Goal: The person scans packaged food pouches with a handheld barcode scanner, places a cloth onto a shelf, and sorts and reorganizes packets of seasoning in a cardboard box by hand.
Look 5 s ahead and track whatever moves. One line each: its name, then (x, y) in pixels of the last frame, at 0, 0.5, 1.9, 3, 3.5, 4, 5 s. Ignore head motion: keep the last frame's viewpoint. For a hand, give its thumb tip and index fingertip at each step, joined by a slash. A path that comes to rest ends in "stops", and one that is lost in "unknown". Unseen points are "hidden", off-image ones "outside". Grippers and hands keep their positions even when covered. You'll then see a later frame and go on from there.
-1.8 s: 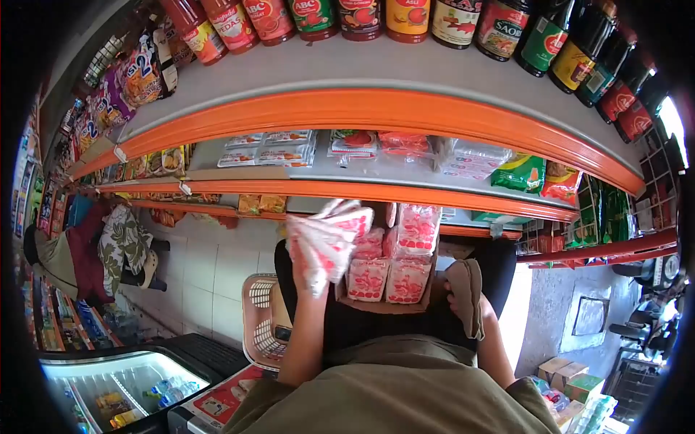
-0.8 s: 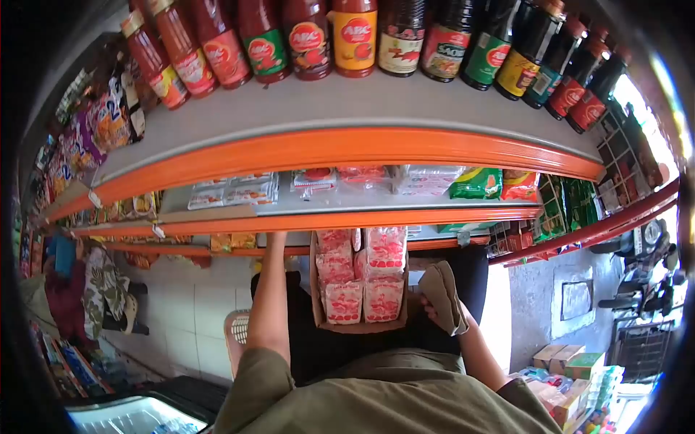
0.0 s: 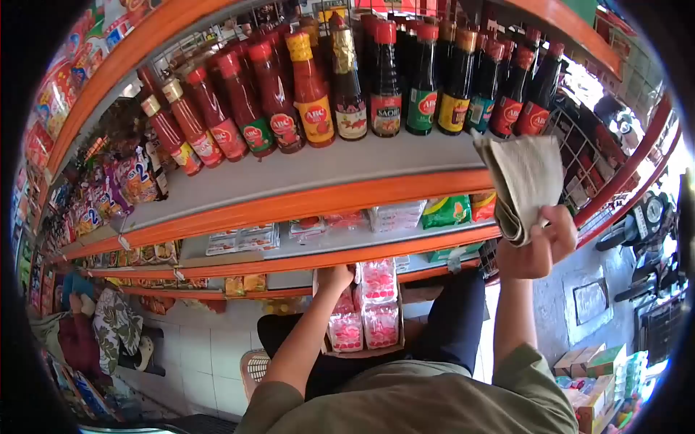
bunch of red-and-white seasoning packets: (345, 330) (345, 330) (344, 325) (339, 325) (279, 283) hidden hidden
left hand: (346, 268)/(341, 247) (330, 283)/(325, 268) (355, 328)/(352, 285) (341, 327)/(324, 304) (282, 278)/(272, 270) (285, 259)/(276, 253) (286, 275)/(267, 266)

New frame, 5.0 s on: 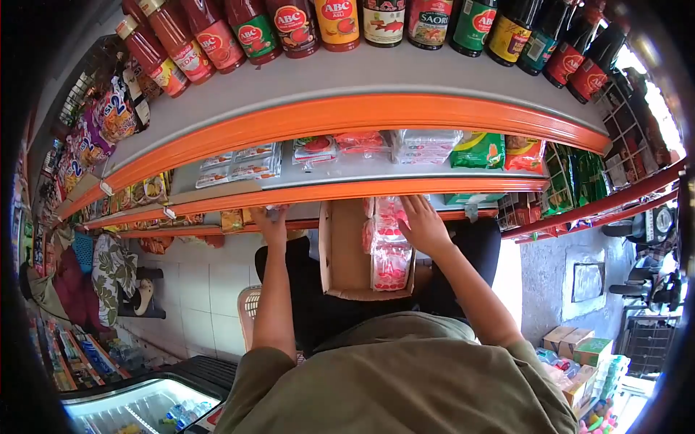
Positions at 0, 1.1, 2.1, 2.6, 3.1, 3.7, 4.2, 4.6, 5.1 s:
bunch of red-and-white seasoning packets: (389, 221) (391, 224) (381, 223) (376, 222) (350, 234) (345, 244) (367, 279) (371, 277) (354, 307)
left hand: (287, 207)/(266, 197) (345, 223)/(348, 222) (339, 222)/(346, 229) (338, 223)/(345, 230) (340, 226)/(344, 218) (326, 261)/(329, 250) (334, 264)/(365, 256) (332, 267)/(365, 258) (319, 286)/(340, 279)
right hand: (402, 220)/(405, 193) (392, 221)/(385, 185) (383, 235)/(374, 205) (380, 230)/(371, 200) (380, 255)/(353, 250) (390, 266)/(354, 262) (391, 284)/(381, 256) (395, 284)/(389, 255) (377, 294)/(359, 274)

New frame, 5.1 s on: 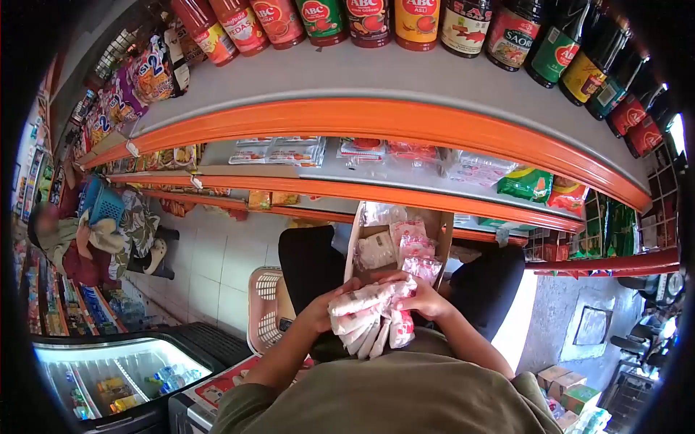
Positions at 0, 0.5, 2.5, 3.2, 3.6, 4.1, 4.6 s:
bunch of red-and-white seasoning packets: (371, 315) (366, 315) (317, 206) hidden hidden hidden hidden
left hand: (341, 288)/(364, 284) (363, 286)/(378, 288) (286, 198)/(299, 187) (286, 170)/(297, 161) (264, 155)/(269, 150) (321, 185)/(308, 182) (405, 293)/(394, 264)
right hand: (398, 308)/(384, 283) (373, 322)/(381, 271) (415, 282)/(435, 248) (411, 279)/(421, 256) (420, 281)/(421, 261) (417, 285)/(425, 256) (405, 256)/(406, 212)

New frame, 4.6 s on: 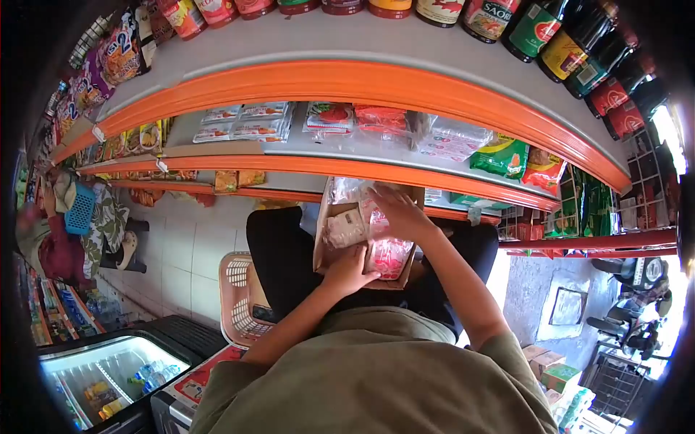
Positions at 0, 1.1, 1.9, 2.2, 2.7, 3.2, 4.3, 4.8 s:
bunch of red-and-white seasoning packets: (389, 258) (385, 271) (382, 262) (358, 250) (161, 182) (176, 133) (182, 126) (182, 126)
larger red-and-white seasoning packet: hidden hidden (353, 212) (365, 205) (365, 217) (365, 215) (351, 236) (347, 232)
left hand: (377, 273)/(364, 243) (381, 286)/(380, 251) (377, 268)/(381, 243) (336, 243)/(348, 237) (140, 206)/(154, 182) (173, 116)/(161, 117) (336, 225)/(362, 215) (342, 236)/(360, 227)
right hand: (375, 234)/(375, 188) (340, 236)/(331, 219) (347, 212)/(346, 204) (369, 213)/(371, 207) (368, 213)/(371, 208) (367, 212)/(372, 205) (353, 257)/(342, 231) (339, 260)/(358, 210)

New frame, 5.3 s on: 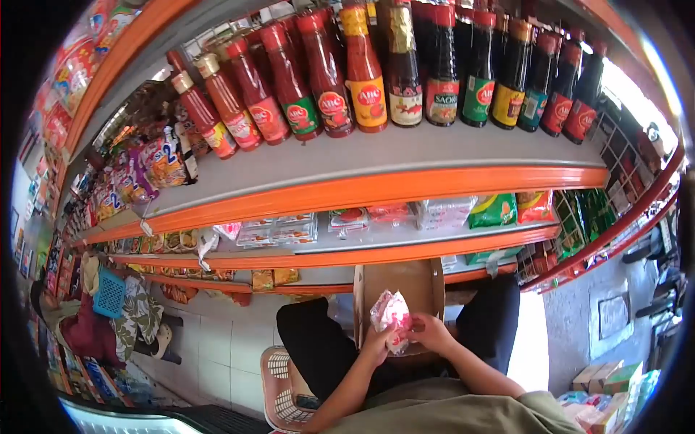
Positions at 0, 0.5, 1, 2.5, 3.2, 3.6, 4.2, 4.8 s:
larger red-and-white seasoning packet: (393, 320) (456, 282) (439, 309) (392, 303) (401, 315) (412, 315) (406, 311) (421, 296)
small red-and-white seasoning packet: hidden (396, 311) (387, 307) (370, 277) (375, 287) (382, 289) (381, 284) (395, 285)
left hand: (394, 324)/(391, 310) (402, 313)/(400, 306) (400, 319)/(396, 308) (375, 280)/(381, 275) (387, 294)/(387, 288) (385, 296)/(392, 298) (381, 288)/(387, 290) (372, 285)/(406, 293)
right hand: (402, 335)/(407, 320) (446, 306)/(458, 282) (436, 327)/(432, 304) (405, 323)/(403, 315) (408, 324)/(408, 320) (433, 308)/(428, 309) (422, 319)/(418, 311) (435, 304)/(431, 303)

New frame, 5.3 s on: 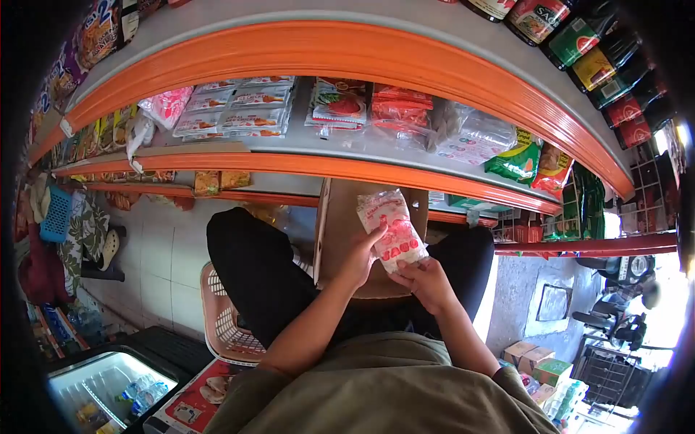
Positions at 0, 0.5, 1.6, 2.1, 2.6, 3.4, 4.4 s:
larger red-and-white seasoning packet: (397, 241) (396, 243) (313, 218) (285, 213) (371, 212) (397, 232) (369, 231)
small red-and-white seasoning packet: (381, 209) (396, 220) (330, 190) (325, 203) stops
left hand: (381, 225)/(389, 221) (394, 244)/(396, 240) (319, 234)/(313, 229) (274, 212)/(288, 207) (369, 224)/(358, 199) (343, 208)/(398, 214) (354, 214)/(372, 212)
right hand: (403, 261)/(396, 255) (401, 264)/(394, 250) (314, 192)/(343, 175) (324, 187)/(340, 178) (381, 227)/(381, 222) (407, 246)/(403, 245) (377, 252)/(382, 235)

